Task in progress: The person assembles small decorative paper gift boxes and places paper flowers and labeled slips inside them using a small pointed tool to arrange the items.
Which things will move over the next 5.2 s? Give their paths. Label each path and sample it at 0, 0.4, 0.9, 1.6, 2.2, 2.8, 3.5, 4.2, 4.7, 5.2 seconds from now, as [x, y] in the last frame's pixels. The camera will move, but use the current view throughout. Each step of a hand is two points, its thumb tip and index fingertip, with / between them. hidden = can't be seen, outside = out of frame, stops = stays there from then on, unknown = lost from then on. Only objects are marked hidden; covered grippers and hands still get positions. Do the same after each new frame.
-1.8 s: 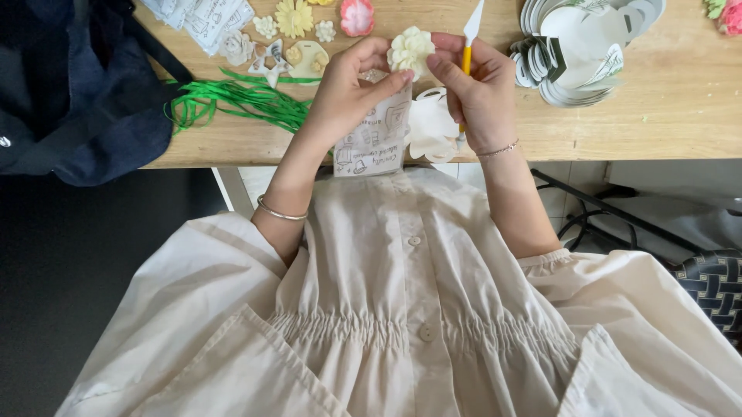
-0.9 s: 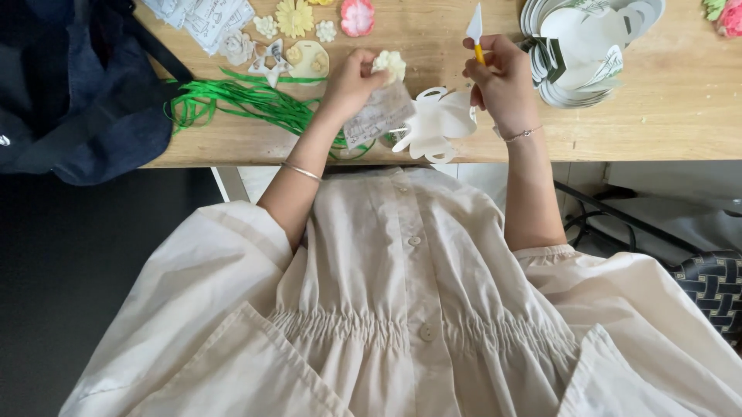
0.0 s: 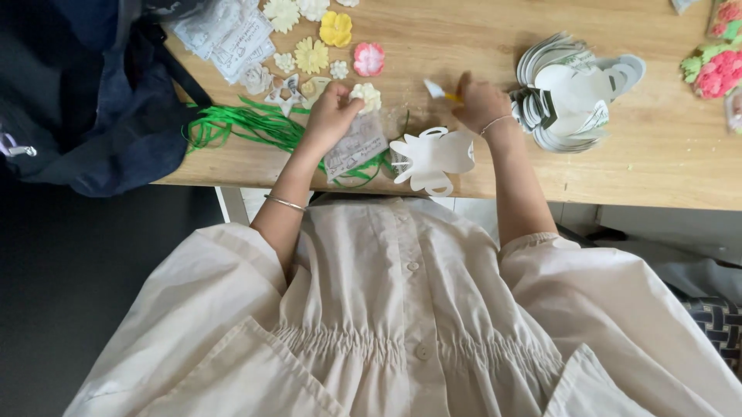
cream layered flower: [365, 97] [363, 14] [383, 11] [370, 12] stops
printed plastic sachet: [355, 145] [358, 67] [376, 55] [427, 89] [394, 63] [393, 67] [230, 43] [228, 32] [221, 23] [221, 23]
yellow-handled sculpting tool: [453, 98] [459, 103] [485, 106] [491, 75] [440, 90] [454, 89] [443, 102] [439, 103] [431, 117] [434, 89]
left hand: [362, 99]/[351, 93] [358, 17]/[342, 3] [384, 2]/outside [344, 94]/[346, 97] [367, 84]/[359, 76] [346, 85]/[321, 30] [241, 77]/[221, 46] [236, 39]/[222, 28] [341, 44]/[390, 40] [382, 66]/[408, 87]
right hand: [450, 106]/[462, 89] [464, 109]/[467, 100] [473, 100]/[481, 104] [462, 73]/[460, 73] [414, 97]/[414, 93] [421, 98]/[429, 99] [426, 106]/[415, 102] [425, 114]/[423, 96] [432, 70]/[391, 60] [411, 91]/[399, 71]

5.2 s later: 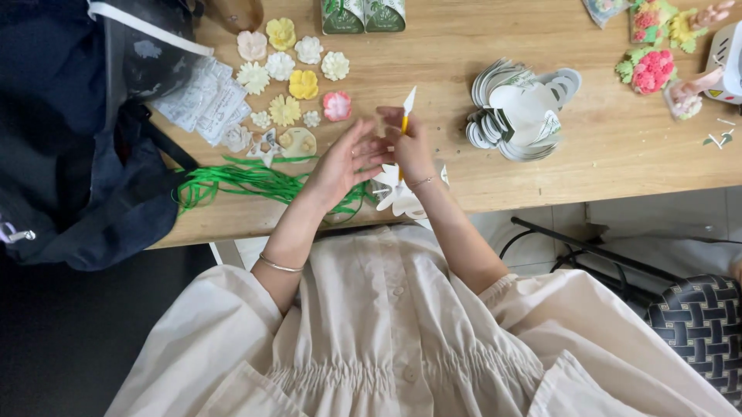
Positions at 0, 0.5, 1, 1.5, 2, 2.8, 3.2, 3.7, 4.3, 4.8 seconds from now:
yellow-handled sculpting tool: [403, 130] [444, 132] [456, 125] [445, 116] [420, 134] [447, 145] [403, 160] [421, 152] [347, 168] [298, 159]
green and white paper gift box: [385, 15] outside [403, 21] [396, 157] [388, 184] [377, 199] [372, 186] [360, 187] [288, 238] [238, 239]
green ribbon: outside outside outside [400, 123] [374, 152] [380, 145] [366, 155] [373, 152] [304, 187] [248, 186]
left hand: [350, 119]/[378, 132] [385, 4]/outside [395, 5]/outside [394, 135]/[390, 120] [379, 157]/[371, 150] [374, 177]/[359, 173] [379, 177]/[365, 166] [345, 167]/[343, 168] [293, 197]/[274, 186] [241, 186]/[231, 188]
right hand: [381, 134]/[368, 118] [425, 126]/[421, 116] [441, 121]/[434, 111] [425, 104]/[421, 112] [390, 133]/[399, 134] [441, 114]/[429, 94] [379, 164]/[389, 163] [407, 163]/[413, 159] [333, 176]/[338, 177] [273, 171]/[273, 170]

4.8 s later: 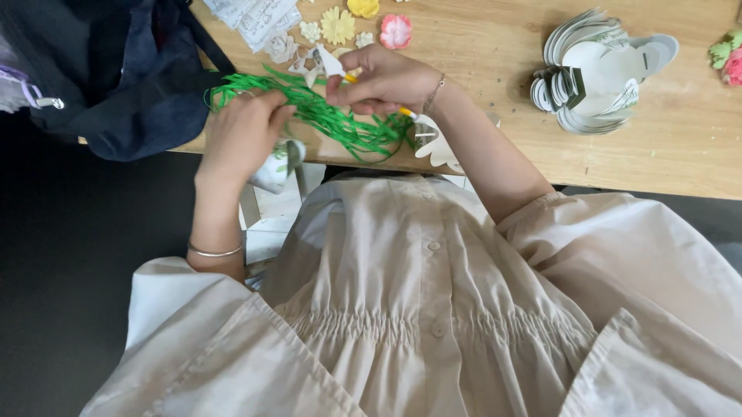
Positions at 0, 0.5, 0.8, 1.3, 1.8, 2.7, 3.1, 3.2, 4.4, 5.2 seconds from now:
yellow-handled sculpting tool: [362, 86] [351, 126] [369, 122] [456, 108] [474, 115] [450, 114] [510, 104] [508, 107] [471, 113] [492, 96]
green and white paper gift box: [278, 164] [246, 145] [247, 147] [415, 81] [440, 89] [414, 109] [414, 94] [416, 96] [429, 101] [449, 84]
green ribbon: [308, 104] [295, 110] [303, 106] hidden hidden hidden hidden hidden hidden hidden
left hand: [292, 109]/[280, 109] [238, 104]/[238, 102] [252, 108]/[225, 88] [421, 116]/[412, 45] [441, 116]/[409, 49] [428, 106]/[400, 78] [375, 79]/[396, 78] [378, 82]/[395, 81] [418, 105]/[398, 76] [452, 95]/[426, 20]
right hand: [334, 94]/[333, 95] [345, 137]/[347, 125] [365, 137]/[368, 114] [436, 92]/[436, 61] [465, 97]/[470, 71] [442, 117]/[447, 103] [494, 88]/[489, 95] [497, 86]/[501, 78] [453, 101]/[460, 100] [465, 93]/[455, 80]

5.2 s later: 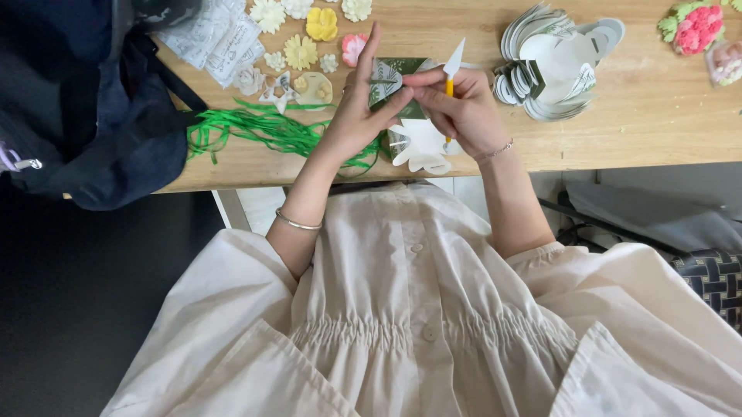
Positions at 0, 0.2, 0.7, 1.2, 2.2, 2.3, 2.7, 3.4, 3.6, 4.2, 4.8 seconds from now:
yellow-handled sculpting tool: [450, 90] [456, 83] [442, 90] [462, 90] [452, 111] [454, 114] [462, 103] [463, 103] [456, 114] [439, 111] [468, 105]
green and white paper gift box: [400, 86] [403, 84] [395, 78] [372, 84] [364, 139] stops
printed plastic sachet: hidden hidden [414, 78] [419, 88] [394, 88] [400, 101] [389, 92] [373, 87] [371, 81] [387, 89] [329, 116]
blue and white daisy flower: hidden hidden [414, 76] [419, 88] [398, 86] [407, 107] [385, 105] [365, 100] [363, 92] [379, 98] [420, 71]
left hand: [411, 95]/[374, 24] [395, 77]/[381, 24] [373, 86]/[378, 69] [344, 95]/[333, 73] [382, 101]/[382, 97] [384, 114]/[385, 114] [370, 88]/[371, 87] [354, 75]/[342, 57] [350, 72]/[337, 51] [367, 82]/[357, 63] [284, 78]/[295, 88]
right hand: [423, 91]/[411, 80] [431, 88]/[431, 91] [412, 92]/[422, 65] [417, 88]/[436, 82] [453, 69]/[441, 80] [458, 63]/[456, 95] [425, 93]/[434, 90] [427, 97]/[443, 102] [448, 77]/[425, 87] [414, 105]/[397, 91] [444, 87]/[442, 80]

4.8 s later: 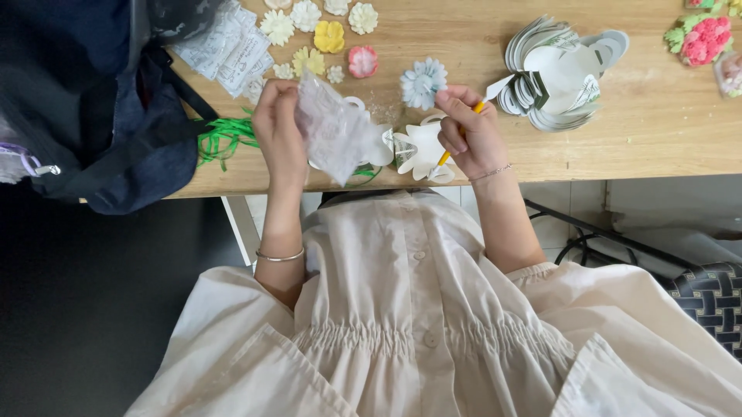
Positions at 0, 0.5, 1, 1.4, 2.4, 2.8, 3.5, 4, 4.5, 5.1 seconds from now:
printed plastic sachet: [334, 127] [384, 166] [380, 161] [396, 172] [383, 181] [385, 180] [383, 194] stops
blue and white daisy flower: [423, 83] [403, 99] [404, 108] [419, 93] [416, 88] [412, 90] [411, 86] [413, 89] [415, 97] [411, 98]
left hand: [291, 91]/[301, 101] [408, 117]/[392, 90] [393, 114]/[395, 93] [422, 123]/[400, 80] [415, 132]/[392, 60] [410, 126]/[392, 64] [409, 122]/[387, 53] [406, 124]/[389, 57] [409, 129]/[395, 64] [411, 133]/[398, 65]
right hand: [447, 99]/[444, 92] [428, 112]/[427, 101] [410, 122]/[414, 90] [433, 97]/[427, 96] [420, 112]/[432, 61] [426, 115]/[432, 65] [411, 121]/[438, 58] [410, 117]/[433, 72] [431, 93]/[433, 86] [426, 133]/[441, 65]

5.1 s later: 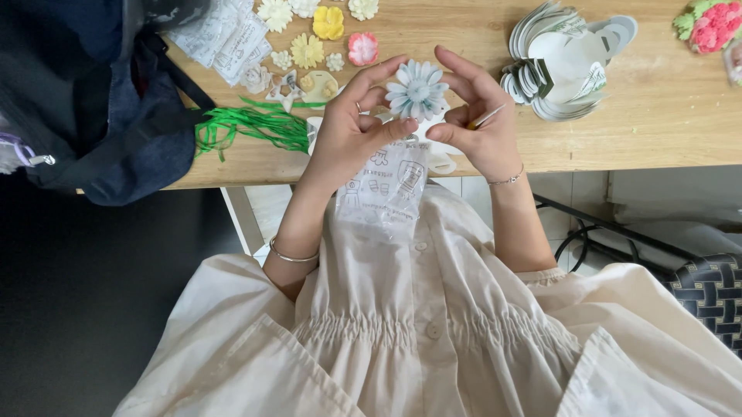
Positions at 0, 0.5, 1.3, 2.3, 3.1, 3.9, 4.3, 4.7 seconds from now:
yellow-handled sculpting tool: [475, 124] [475, 114] [467, 115] [466, 128] [461, 126] [446, 105] [427, 114] [434, 111]
printed plastic sachet: [383, 189] [383, 193] [393, 185] [383, 183] [389, 187] [381, 169] [386, 174] [377, 177]
blue and white daisy flower: [416, 90] [424, 103] [411, 94] [409, 92] [409, 84] [404, 77] [405, 93] [402, 103]
left hand: [416, 127]/[403, 56] [411, 119]/[415, 107] [411, 105]/[407, 104] [403, 109]/[412, 101] [415, 118]/[412, 88] [397, 102]/[405, 91] [417, 127]/[395, 80] [415, 133]/[408, 69]
right hand: [432, 127]/[447, 56] [426, 114]/[441, 91] [429, 95]/[439, 87] [450, 88]/[430, 89] [436, 93]/[431, 102] [445, 103]/[448, 72] [428, 112]/[423, 67] [423, 132]/[410, 84]

